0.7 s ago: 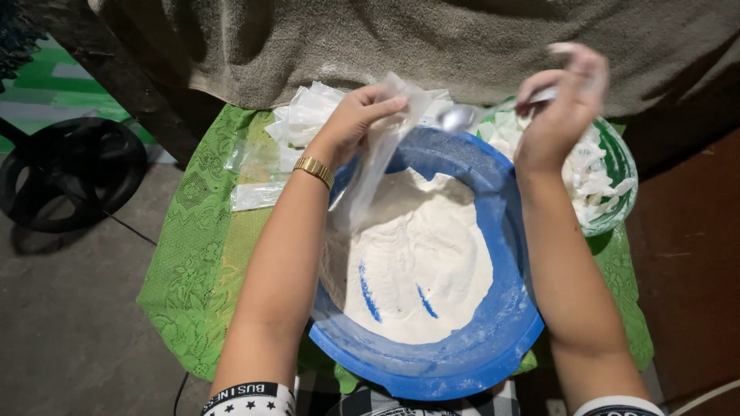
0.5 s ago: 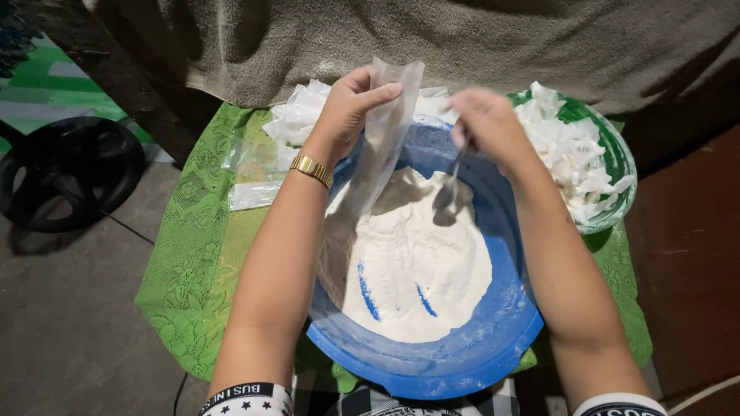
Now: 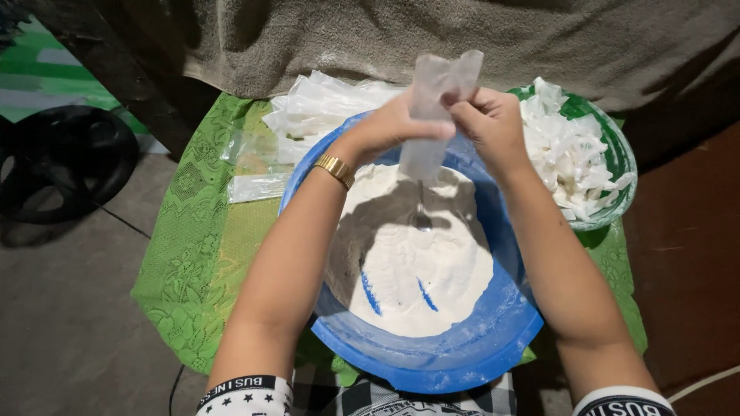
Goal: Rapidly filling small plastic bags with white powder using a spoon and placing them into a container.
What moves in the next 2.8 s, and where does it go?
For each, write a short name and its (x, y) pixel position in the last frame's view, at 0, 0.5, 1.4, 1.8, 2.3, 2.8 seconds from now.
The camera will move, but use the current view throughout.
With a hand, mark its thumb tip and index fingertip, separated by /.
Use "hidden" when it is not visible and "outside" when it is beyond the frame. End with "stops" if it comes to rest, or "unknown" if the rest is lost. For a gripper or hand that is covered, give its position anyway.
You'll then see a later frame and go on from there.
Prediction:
small clear plastic bag: (432, 113) (468, 102) (412, 103) (439, 119) (425, 104) (442, 91)
left hand: (469, 135)/(457, 92) (463, 146)/(476, 135) (419, 74)/(418, 70) (429, 127)/(428, 123) (425, 103)/(424, 104) (430, 95)/(429, 71)
right hand: (451, 107)/(446, 109) (501, 64)/(492, 76) (404, 130)/(388, 136) (434, 104)/(446, 90) (409, 121)/(422, 117) (441, 100)/(443, 102)

